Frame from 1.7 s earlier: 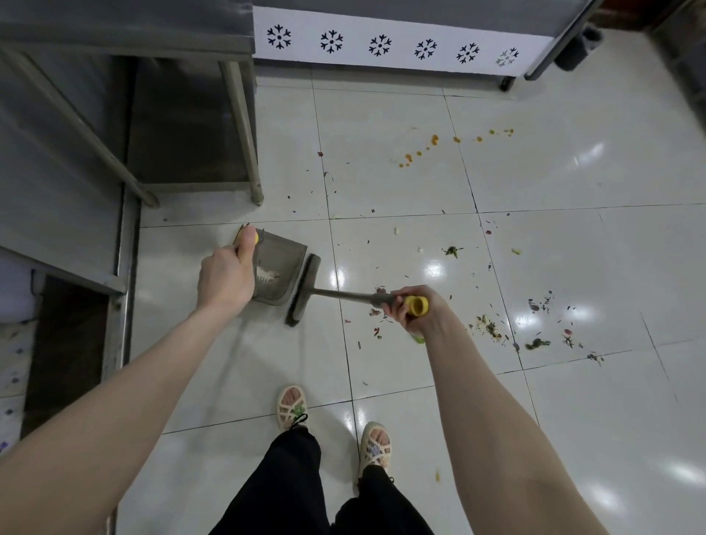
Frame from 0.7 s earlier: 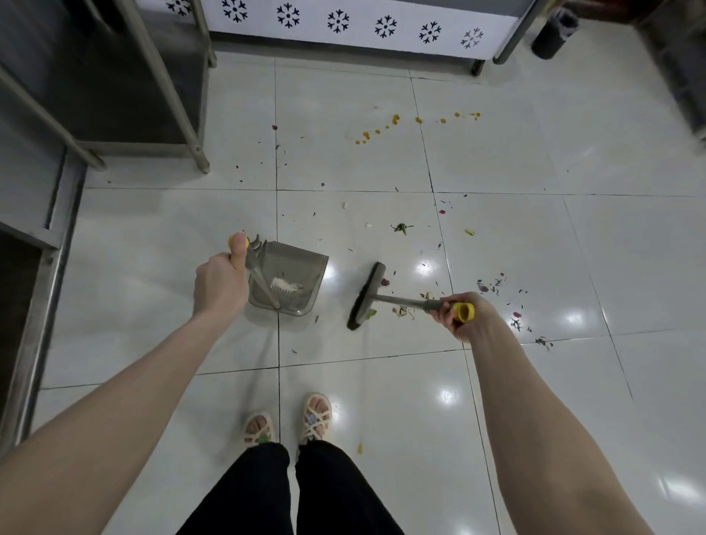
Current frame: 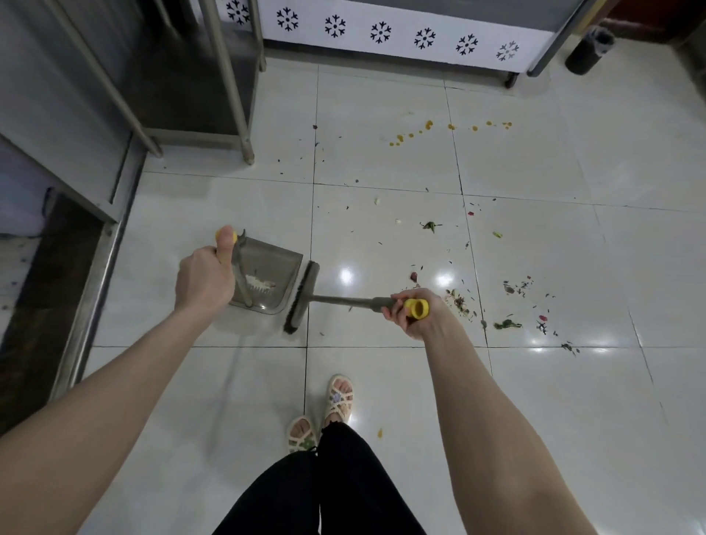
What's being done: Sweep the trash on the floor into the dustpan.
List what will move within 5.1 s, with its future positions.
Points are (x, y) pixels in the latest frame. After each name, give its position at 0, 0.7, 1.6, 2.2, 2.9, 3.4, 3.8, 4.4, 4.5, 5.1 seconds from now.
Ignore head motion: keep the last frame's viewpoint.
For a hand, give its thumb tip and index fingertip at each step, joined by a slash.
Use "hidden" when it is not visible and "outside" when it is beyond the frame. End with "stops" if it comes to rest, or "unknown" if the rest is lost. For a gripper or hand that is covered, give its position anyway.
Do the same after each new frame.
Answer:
gray dustpan with yellow-tipped handle: (266, 274) (318, 302) (310, 293) (361, 338) (461, 359) (481, 331) (469, 288) (323, 158) (306, 146) (232, 60)
gray broom with yellow-tipped handle: (342, 301) (418, 325) (379, 317) (447, 348) (509, 355) (552, 318) (524, 276) (387, 161) (372, 148) (291, 60)
left hand: (224, 222)/(225, 270) (277, 255)/(277, 293) (278, 233)/(274, 284) (326, 280)/(321, 321) (437, 314)/(421, 352) (451, 289)/(437, 324) (436, 246)/(423, 284) (288, 114)/(292, 161) (268, 102)/(274, 147) (183, 17)/(200, 69)
right hand: (392, 301)/(390, 302) (454, 336)/(454, 331) (430, 322)/(427, 323) (489, 362)/(490, 357) (548, 354)/(548, 354) (586, 321)/(585, 317) (557, 277)/(558, 275) (413, 159)/(414, 158) (397, 143)/(397, 142) (313, 53)/(313, 49)

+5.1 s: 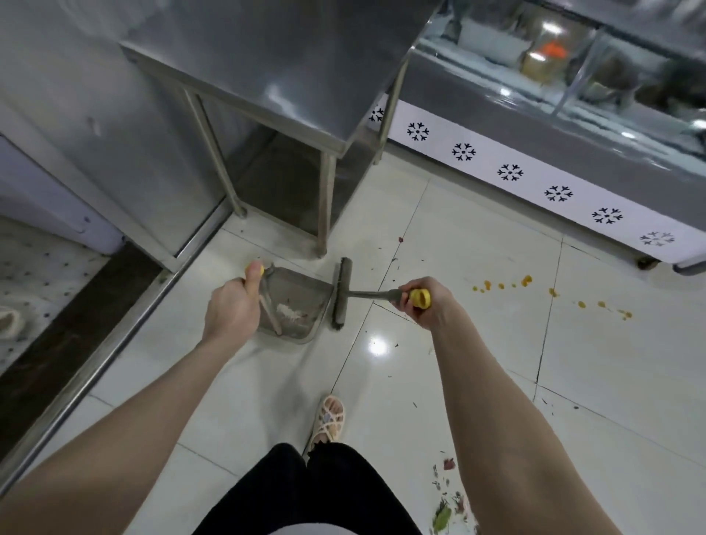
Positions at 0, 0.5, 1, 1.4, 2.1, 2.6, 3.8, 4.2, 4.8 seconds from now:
gray dustpan with yellow-tipped handle: (293, 303) (275, 223) (301, 220) (359, 262) (401, 252) (400, 232) (397, 315) (375, 329) (384, 385)
gray broom with yellow-tipped handle: (371, 295) (344, 232) (367, 239) (432, 292) (467, 273) (452, 263) (454, 346) (447, 369) (487, 439)
left hand: (253, 257)/(254, 297) (246, 173)/(246, 221) (280, 168)/(274, 211) (343, 206)/(330, 245) (383, 198)/(368, 242) (390, 184)/(375, 225) (387, 260)/(368, 300) (369, 277)/(351, 318) (369, 317)/(350, 352)
right hand: (401, 296)/(403, 294) (371, 233)/(375, 233) (397, 247)/(395, 247) (470, 307)/(466, 307) (503, 282)/(499, 282) (485, 275)/(481, 276) (497, 367)/(495, 367) (491, 395)/(490, 395) (539, 469)/(537, 468)

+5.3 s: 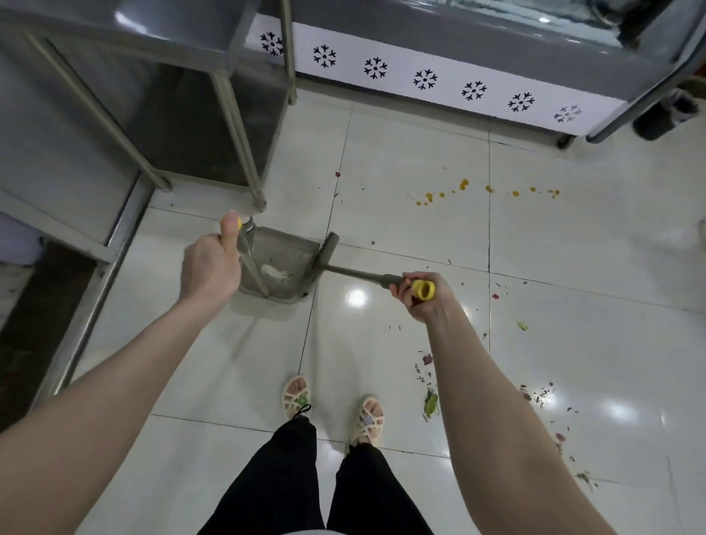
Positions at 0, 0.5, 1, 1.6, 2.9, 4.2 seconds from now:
gray dustpan with yellow-tipped handle: (276, 264) (309, 286) (419, 316) (433, 274) (345, 90) (335, 96)
gray broom with yellow-tipped handle: (356, 274) (377, 292) (490, 327) (511, 293) (392, 79) (375, 108)
left hand: (228, 207)/(235, 254) (274, 240)/(273, 285) (384, 254)/(374, 297) (405, 207)/(394, 255) (307, 48)/(315, 98) (298, 65)/(302, 113)
right hand: (401, 279)/(399, 280) (419, 300)/(418, 298) (541, 341)/(535, 342) (564, 296)/(558, 298) (413, 76)/(414, 75) (397, 131)/(402, 128)

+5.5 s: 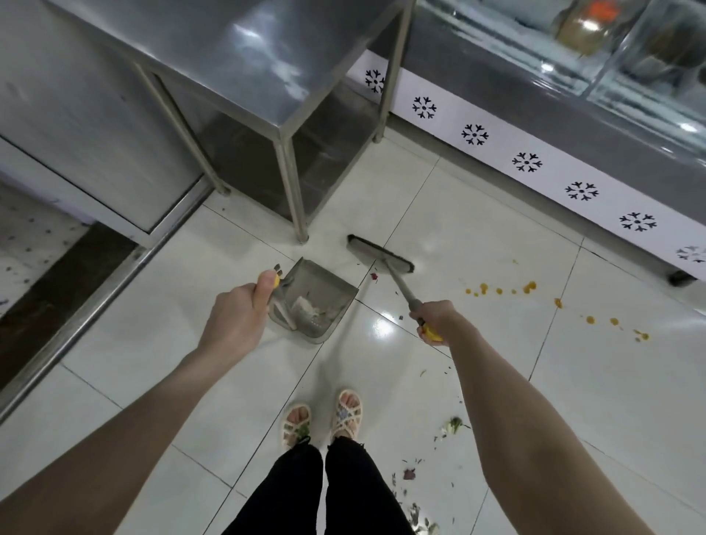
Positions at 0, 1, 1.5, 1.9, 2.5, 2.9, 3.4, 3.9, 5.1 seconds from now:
gray dustpan with yellow-tipped handle: (312, 300) (191, 428) (132, 422) (144, 425) (271, 481) (308, 524) outside outside (400, 205)
gray broom with yellow-tipped handle: (395, 276) (326, 425) (270, 398) (294, 402) (408, 518) outside outside outside (469, 220)
left hand: (266, 266)/(265, 309) (158, 358)/(160, 388) (100, 356)/(101, 387) (113, 363)/(111, 395) (253, 429)/(236, 447) (288, 457)/(268, 478) (336, 495)/(304, 511) (398, 487)/(363, 499) (385, 139)/(366, 190)
right hand: (414, 311)/(412, 319) (354, 474)/(353, 472) (316, 415)/(305, 424) (333, 426)/(333, 434) outside outside outside outside (503, 230)/(501, 231)

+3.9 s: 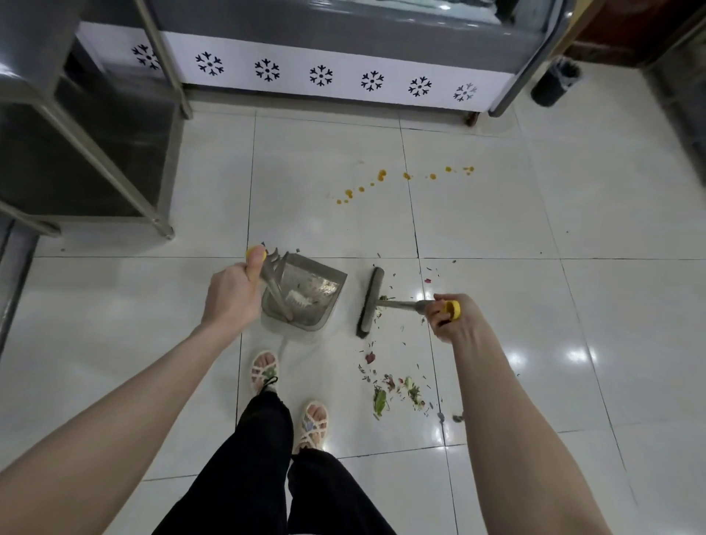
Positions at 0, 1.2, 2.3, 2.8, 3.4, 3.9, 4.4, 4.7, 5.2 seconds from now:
gray dustpan with yellow-tipped handle: (303, 290) (162, 75) outside (137, 1) (106, 86) (116, 156) (106, 223) (50, 233) outside
gray broom with yellow-tipped handle: (399, 304) (244, 84) (178, 1) (182, 24) (192, 111) (227, 172) (234, 209) (198, 220) (159, 221)
left hand: (257, 243)/(255, 285) (110, 20)/(127, 77) outside outside/(109, 15) (56, 32)/(75, 91) (55, 97)/(75, 157) (30, 147)/(53, 209) outside outside
right hand: (434, 299)/(430, 298) (271, 79)/(269, 79) (189, 18)/(192, 18) (215, 43)/(216, 34) (232, 131)/(234, 126) (267, 192)/(272, 194) (267, 217)/(268, 219) (233, 223)/(230, 225) (196, 222)/(189, 222)

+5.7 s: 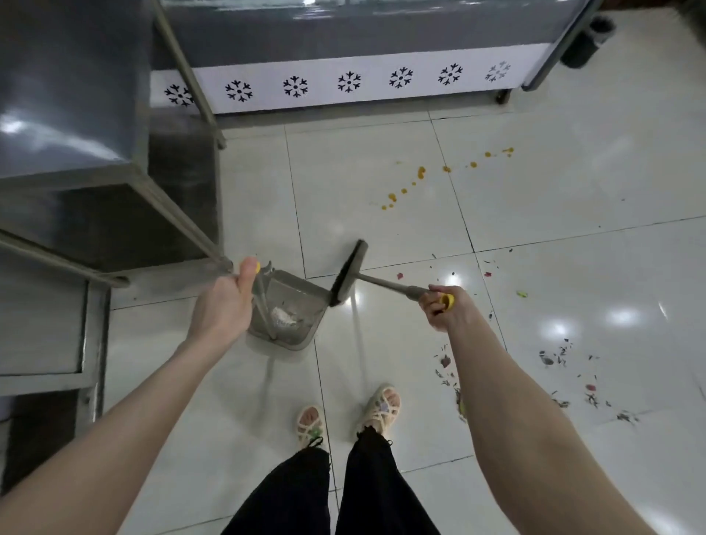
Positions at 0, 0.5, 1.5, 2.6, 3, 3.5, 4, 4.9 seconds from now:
gray dustpan with yellow-tipped handle: (288, 308) (375, 303) (425, 268) (479, 160) (509, 157) (543, 170) (551, 123) (611, 142)
gray broom with yellow-tipped handle: (379, 282) (481, 310) (510, 304) (497, 216) (544, 235) (572, 247) (570, 204) (625, 212)
left hand: (249, 253)/(249, 298) (340, 241)/(331, 285) (414, 212)/(393, 253) (484, 97)/(449, 148) (520, 105)/(487, 141) (553, 105)/(513, 140) (574, 57)/(529, 103) (631, 85)/(581, 121)
right hand: (426, 290)/(420, 289) (524, 317)/(522, 318) (565, 326)/(563, 327) (536, 235)/(537, 236) (595, 259)/(590, 258) (619, 269)/(626, 271) (605, 226)/(604, 228) (653, 243)/(660, 236)

